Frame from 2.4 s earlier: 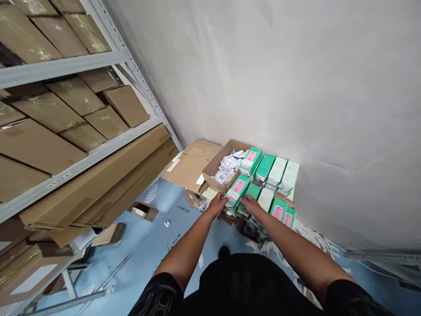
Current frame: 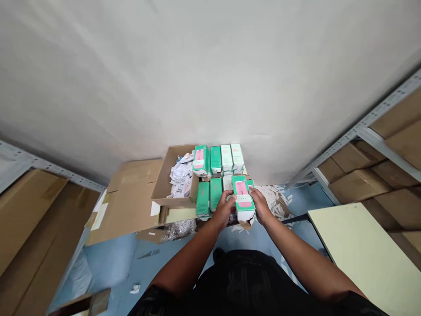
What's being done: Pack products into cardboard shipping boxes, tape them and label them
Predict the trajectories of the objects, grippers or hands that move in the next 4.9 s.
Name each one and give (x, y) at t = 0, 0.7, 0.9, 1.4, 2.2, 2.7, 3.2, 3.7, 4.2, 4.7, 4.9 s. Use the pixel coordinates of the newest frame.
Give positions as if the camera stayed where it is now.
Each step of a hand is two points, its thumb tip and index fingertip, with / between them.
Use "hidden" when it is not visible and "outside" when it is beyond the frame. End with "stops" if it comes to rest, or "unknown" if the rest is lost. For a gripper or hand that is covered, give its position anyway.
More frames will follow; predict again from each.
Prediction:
green and white product box with pink picture: (243, 197) (355, 230) (377, 239) (387, 249) (400, 262) (397, 261) (408, 264) (396, 258) (391, 254) (395, 255) (394, 257)
left hand: (237, 196)/(234, 194) (375, 232)/(361, 219) (401, 241)/(388, 230) (388, 247)/(390, 242) (415, 262)/outside (411, 265)/outside outside (382, 244)/(398, 250) (401, 249)/(397, 245) (412, 243)/(407, 246) (404, 244)/(402, 245)
right hand: (249, 191)/(247, 190) (379, 231)/(370, 226) (403, 244)/(395, 237) (393, 255)/(412, 254) (397, 269)/outside (395, 265)/(415, 263) (399, 266)/outside (405, 266)/(418, 271) (403, 265)/(407, 272) (397, 252)/(408, 261) (407, 261)/(411, 263)

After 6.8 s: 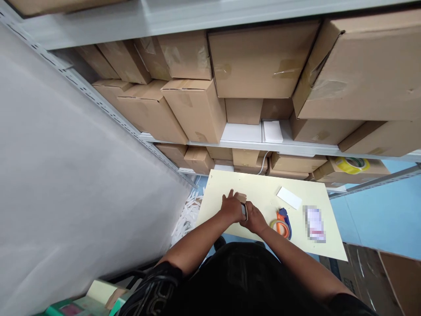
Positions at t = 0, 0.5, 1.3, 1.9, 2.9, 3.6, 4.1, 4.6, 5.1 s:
green and white product box with pink picture: (243, 207) (243, 207) (243, 204) (216, 205) stops
pale bottle with silver lid: (243, 211) (243, 210) (225, 194) (249, 199) (265, 209) (264, 218) (235, 219) (233, 222) (230, 219)
left hand: (243, 220)/(245, 202) (243, 219)/(245, 202) (208, 202)/(208, 194) (231, 208)/(244, 205) (257, 218)/(265, 213) (264, 243)/(256, 220) (234, 246)/(232, 220) (227, 247)/(232, 220) (222, 230)/(236, 222)
right hand: (243, 219)/(241, 207) (242, 218)/(241, 205) (242, 211)/(248, 191) (243, 204)/(242, 194) (273, 200)/(265, 191) (266, 213)/(264, 197) (228, 216)/(245, 201) (228, 213)/(244, 202) (233, 211)/(236, 203)

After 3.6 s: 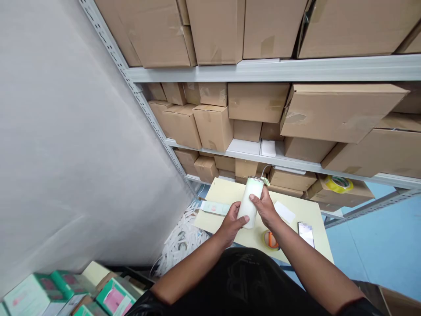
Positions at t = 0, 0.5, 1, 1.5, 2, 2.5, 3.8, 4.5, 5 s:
green and white product box with pink picture: (216, 208) (216, 208) (216, 208) (216, 208) (216, 208) (219, 209) (229, 214) (237, 210) (239, 214)
pale bottle with silver lid: (251, 202) (229, 201) (227, 203) (225, 203) (230, 204) (243, 202) (255, 213) (260, 192) (242, 199)
left hand: (248, 217)/(246, 206) (225, 218)/(227, 204) (220, 218)/(227, 205) (218, 208)/(229, 208) (227, 223)/(234, 206) (208, 203)/(204, 201) (216, 210)/(215, 211) (227, 212)/(229, 214) (229, 214)/(232, 215)
right hand: (251, 194)/(253, 188) (224, 196)/(239, 190) (224, 194)/(238, 191) (228, 195)/(231, 192) (225, 206)/(234, 188) (240, 201)/(248, 192) (254, 210)/(262, 206) (260, 193)/(274, 184) (241, 200)/(251, 193)

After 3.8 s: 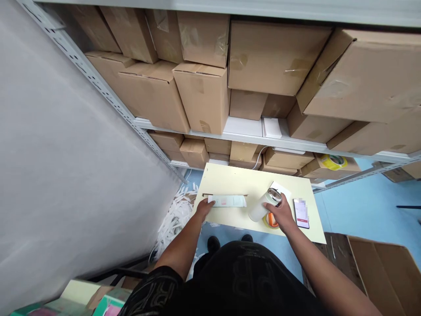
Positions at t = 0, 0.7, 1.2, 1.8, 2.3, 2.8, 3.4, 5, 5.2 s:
green and white product box with pink picture: (228, 201) (238, 198) (241, 201) (238, 206) (240, 207) (239, 205) (239, 206) (238, 203) (237, 203)
pale bottle with silver lid: (264, 205) (276, 185) (251, 192) (245, 201) (241, 203) (239, 201) hidden hidden hidden
left hand: (215, 201)/(213, 202) (231, 205)/(233, 206) (233, 207)/(236, 206) (230, 212)/(234, 209) (231, 211)/(235, 209) (231, 211)/(236, 208) (232, 210)/(237, 208) (233, 204)/(235, 193) (233, 206)/(232, 199)
right hand: (264, 203)/(271, 196) (279, 188)/(290, 174) (252, 195)/(260, 184) (244, 208)/(248, 193) (245, 211)/(240, 194) (243, 205)/(239, 190) (240, 200)/(239, 201) (250, 207)/(246, 202) (247, 213)/(244, 200)

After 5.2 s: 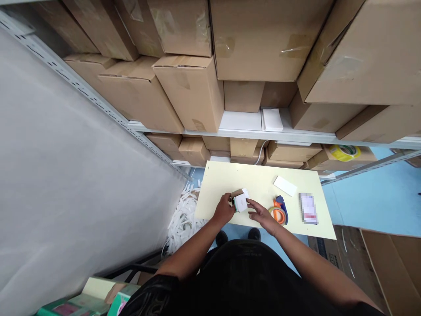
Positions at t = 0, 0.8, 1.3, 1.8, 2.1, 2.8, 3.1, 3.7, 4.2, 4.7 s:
green and white product box with pink picture: (239, 201) (238, 195) (229, 193) (230, 192) (230, 192) (231, 193) (231, 192) (231, 194) (229, 193) (234, 195)
left hand: (234, 206)/(233, 198) (232, 198)/(231, 189) (228, 200)/(227, 194) (226, 200)/(225, 195) (227, 199)/(225, 194) (226, 199)/(224, 194) (225, 196)/(224, 195) (227, 206)/(226, 192) (227, 205)/(226, 191) (229, 208)/(227, 193)
right hand: (248, 213)/(246, 199) (243, 191)/(239, 188) (229, 199)/(228, 186) (230, 198)/(228, 189) (232, 199)/(228, 191) (233, 197)/(229, 192) (234, 197)/(229, 193) (237, 208)/(234, 194) stops

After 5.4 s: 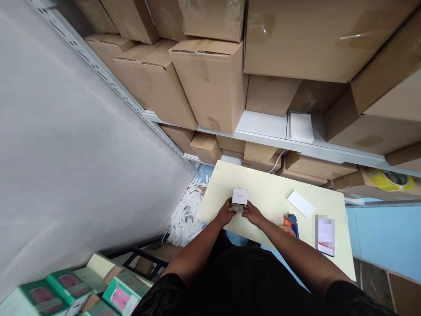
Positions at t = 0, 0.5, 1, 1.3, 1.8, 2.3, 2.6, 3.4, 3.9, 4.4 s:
green and white product box with pink picture: (239, 199) (226, 174) (229, 166) (229, 166) (229, 166) (229, 166) (229, 166) hidden hidden hidden
left hand: (236, 214)/(234, 198) (220, 185)/(221, 174) (219, 181)/(219, 172) (216, 197)/(215, 191) (220, 245)/(217, 241) outside outside unknown
right hand: (243, 216)/(240, 200) (224, 186)/(225, 176) (227, 184)/(230, 177) (235, 195)/(236, 190) (239, 219)/(237, 215) (180, 300)/(182, 284) outside unknown

